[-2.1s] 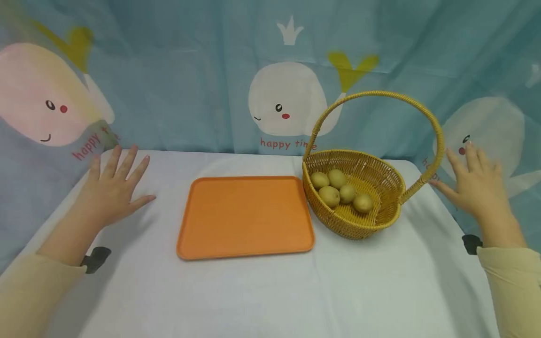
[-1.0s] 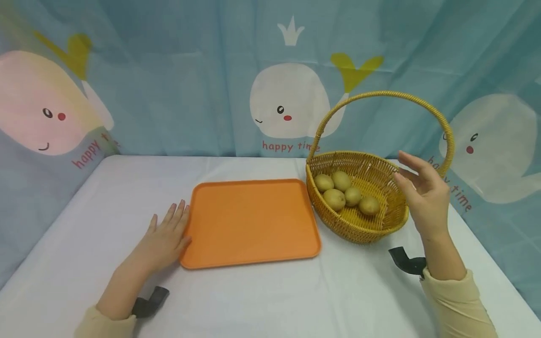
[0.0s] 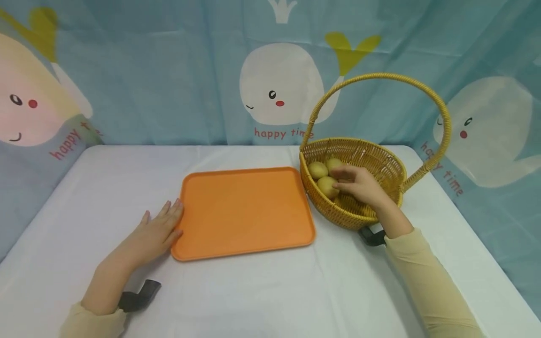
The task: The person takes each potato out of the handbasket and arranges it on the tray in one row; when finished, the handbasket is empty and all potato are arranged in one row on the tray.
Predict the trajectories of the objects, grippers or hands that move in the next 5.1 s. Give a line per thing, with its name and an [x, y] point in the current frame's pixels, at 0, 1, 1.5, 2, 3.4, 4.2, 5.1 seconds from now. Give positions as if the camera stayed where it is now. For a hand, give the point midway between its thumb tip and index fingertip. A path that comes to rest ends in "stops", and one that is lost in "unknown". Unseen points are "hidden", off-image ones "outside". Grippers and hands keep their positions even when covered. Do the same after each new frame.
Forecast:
yellow potato: [327, 187] [327, 191] [329, 186] [331, 173] [269, 165] [229, 172] [199, 178]
right hand: [327, 179] [322, 190] [326, 184] [330, 172] [269, 163] [225, 171] [193, 177]

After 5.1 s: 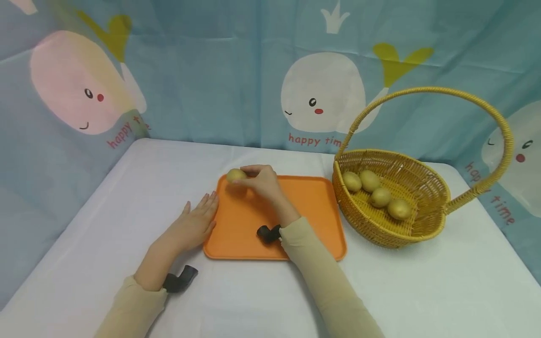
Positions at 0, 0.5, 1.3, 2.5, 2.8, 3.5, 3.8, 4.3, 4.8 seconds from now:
yellow potato: [237, 177] [230, 181] stops
right hand: [231, 175] [222, 179] [223, 179] [262, 171] [287, 175] [372, 186] [397, 183] [398, 184] [388, 199]

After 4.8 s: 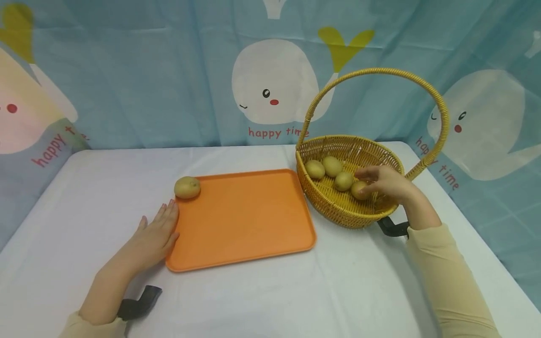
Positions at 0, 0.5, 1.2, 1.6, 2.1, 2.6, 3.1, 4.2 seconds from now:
yellow potato: [361, 191] [357, 192] [353, 191] [351, 188] [344, 180] [332, 176] [313, 171] [245, 174]
right hand: [352, 184] [349, 188] [345, 188] [346, 186] [340, 177] [331, 171] [314, 168] [242, 171]

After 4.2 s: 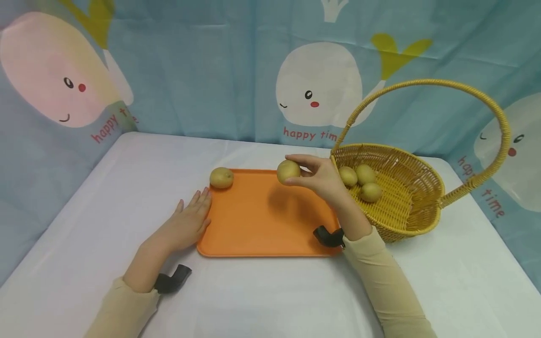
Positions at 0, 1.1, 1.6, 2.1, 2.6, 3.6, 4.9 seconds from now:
yellow potato: [289, 172] [247, 172] [242, 178] stops
right hand: [280, 168] [238, 168] [232, 175] [241, 179] stops

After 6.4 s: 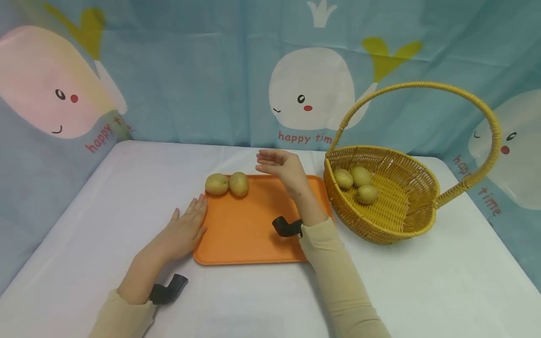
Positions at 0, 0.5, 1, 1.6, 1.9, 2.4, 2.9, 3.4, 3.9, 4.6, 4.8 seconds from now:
yellow potato: [367, 194] [367, 194] [367, 194] [367, 194] [367, 194] [367, 194] [367, 194] [367, 194] [367, 198] [360, 191] [357, 184]
right hand: [253, 159] [293, 158] [334, 158] [366, 154] [368, 157] [367, 164] [364, 176] [363, 187] [364, 195] [358, 189] [354, 183]

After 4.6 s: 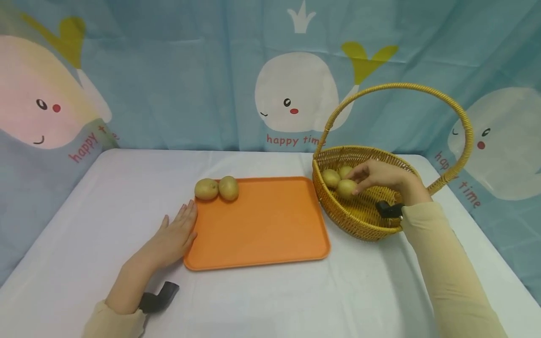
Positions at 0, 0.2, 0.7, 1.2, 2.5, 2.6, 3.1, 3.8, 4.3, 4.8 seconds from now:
yellow potato: [347, 190] [343, 183] [330, 175] [300, 172] [253, 187] [252, 187] [253, 186] [246, 186] stops
right hand: [345, 188] [341, 182] [326, 175] [296, 173] [250, 184] [251, 183] [252, 184] [246, 184] [247, 181] [257, 170]

